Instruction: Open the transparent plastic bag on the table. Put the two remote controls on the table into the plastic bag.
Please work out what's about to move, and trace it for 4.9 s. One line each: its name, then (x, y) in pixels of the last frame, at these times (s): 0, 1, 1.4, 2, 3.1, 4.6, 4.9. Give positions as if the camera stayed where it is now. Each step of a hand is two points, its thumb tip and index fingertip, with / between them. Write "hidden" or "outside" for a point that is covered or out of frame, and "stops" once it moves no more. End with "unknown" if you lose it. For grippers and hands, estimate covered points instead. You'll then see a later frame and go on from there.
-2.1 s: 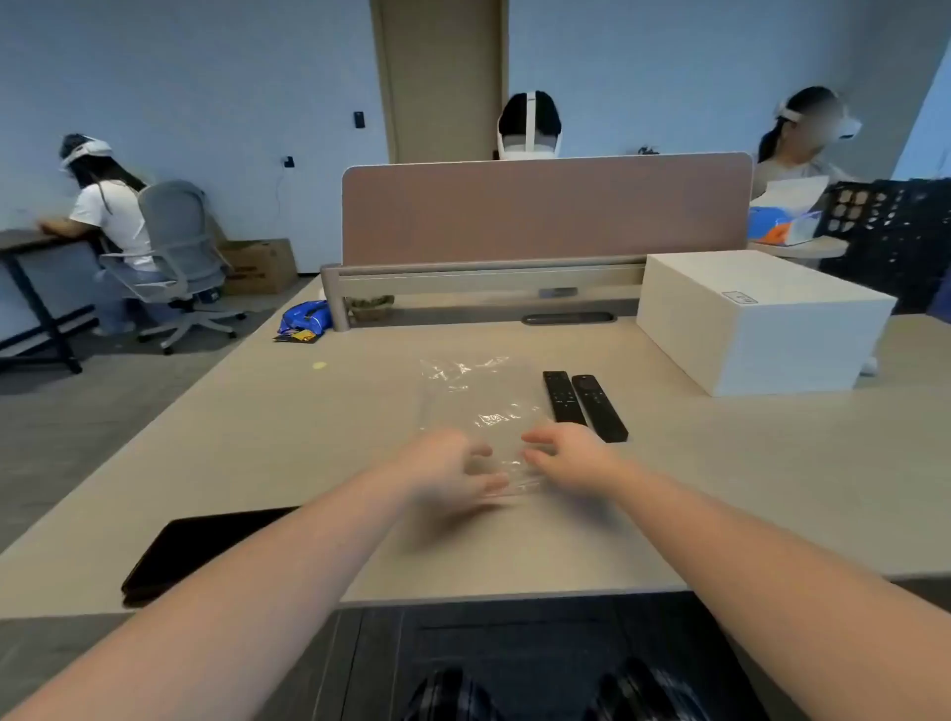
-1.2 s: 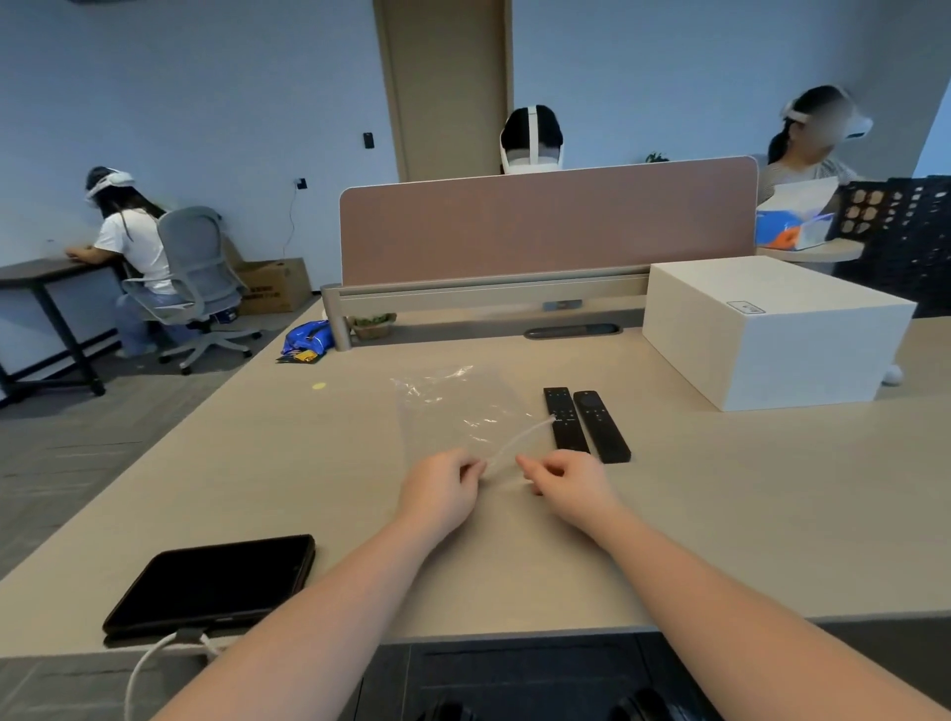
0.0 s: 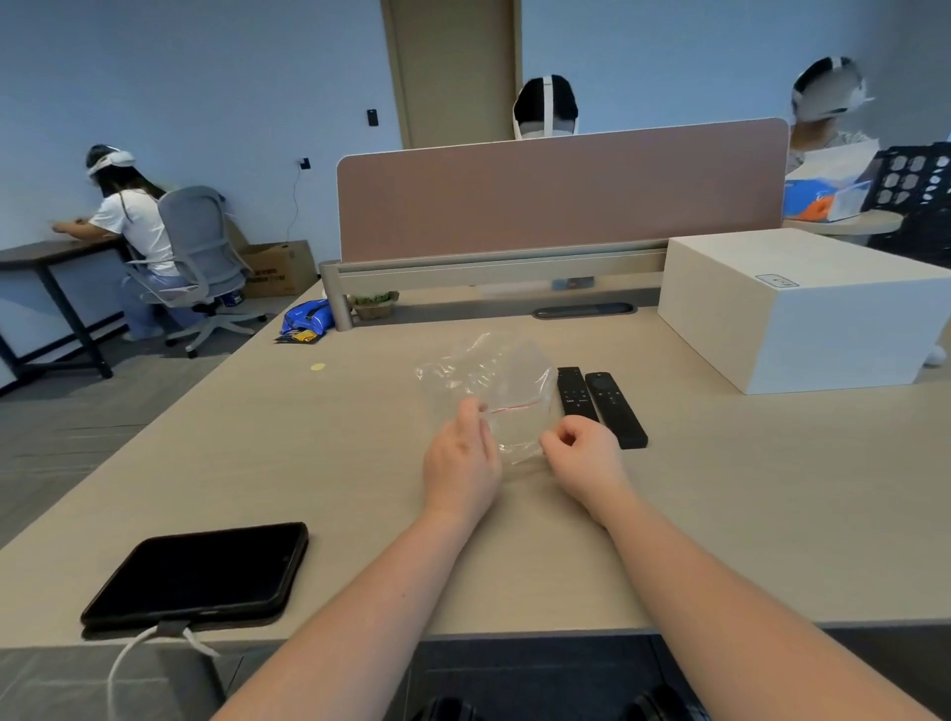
black remote control: (576, 398) (578, 399) (580, 404) (589, 366) (488, 414) (436, 392) (436, 392)
left hand: (481, 423)/(483, 408) (454, 415)/(443, 392) (483, 421)/(485, 426) (486, 419)/(476, 437) (477, 416)/(480, 425) (477, 423)/(476, 433) (480, 421)/(475, 434)
right hand: (550, 439)/(566, 452) (581, 421)/(595, 426) (585, 429)/(594, 437) (625, 393)/(637, 369) (492, 436)/(505, 425) (627, 429)/(641, 418) (625, 425)/(627, 405)

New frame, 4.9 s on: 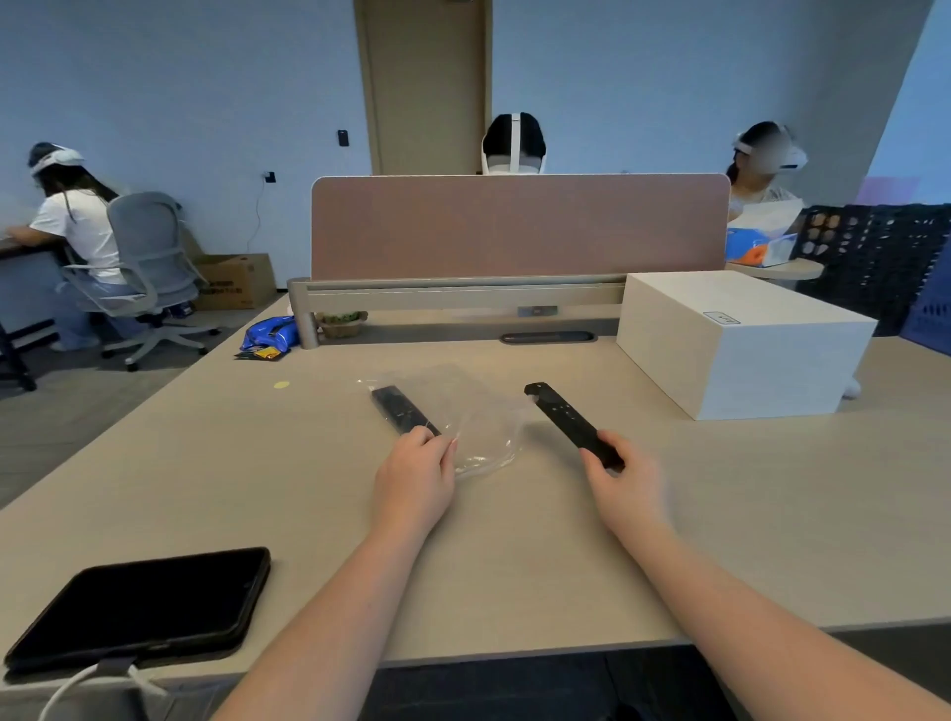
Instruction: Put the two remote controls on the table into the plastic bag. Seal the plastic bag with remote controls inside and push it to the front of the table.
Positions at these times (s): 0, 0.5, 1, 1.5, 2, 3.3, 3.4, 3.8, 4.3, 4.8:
black remote control: (574, 425) (518, 458) (484, 433) (439, 421) (436, 409) stops
left hand: (450, 443)/(444, 455) (439, 439)/(439, 452) (442, 438)/(441, 451) (442, 441)/(441, 453) (443, 439)/(443, 450) (452, 440)/(453, 443) (452, 441)/(454, 443) (457, 440)/(455, 445) (457, 445)/(459, 445) (458, 447)/(463, 450)
right hand: (588, 448)/(590, 429) (548, 493)/(549, 471) (489, 456)/(510, 455) (460, 456)/(476, 462) (474, 450)/(462, 439) (482, 445)/(473, 421) (475, 450)/(471, 435) (481, 436)/(477, 437) (473, 438)/(475, 438) (469, 440)/(469, 447)

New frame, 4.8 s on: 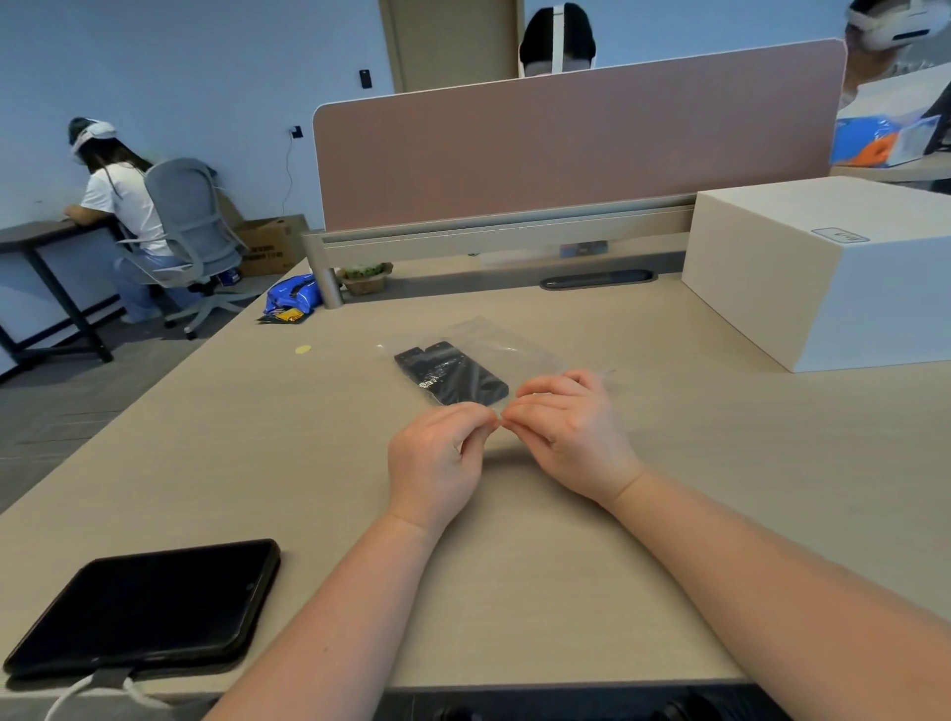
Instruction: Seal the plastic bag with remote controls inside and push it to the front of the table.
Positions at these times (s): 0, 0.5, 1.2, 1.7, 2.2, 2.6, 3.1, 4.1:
transparent plastic zip bag: (486, 370) (483, 367) (489, 369) (493, 377) (494, 398) (517, 372) (596, 339) (666, 312)
black remote control: (434, 378) (434, 378) (434, 378) (434, 378) (439, 381) (490, 356) (567, 326) (657, 304)
black remote control: (470, 372) (470, 372) (470, 372) (470, 372) (470, 373) (521, 351) (598, 323) (685, 300)
left hand: (491, 418)/(497, 421) (458, 405)/(464, 409) (442, 398)/(449, 401) (434, 396)/(448, 425) (465, 398)/(438, 377) (509, 383)/(485, 356) (586, 346)/(568, 324) (674, 329)/(660, 301)
right hand: (504, 410)/(505, 417) (541, 385)/(540, 396) (605, 371)/(596, 372) (644, 377)/(620, 361) (562, 387)/(568, 377) (565, 384)/(575, 354) (664, 346)/(664, 337) (722, 331)/(707, 324)

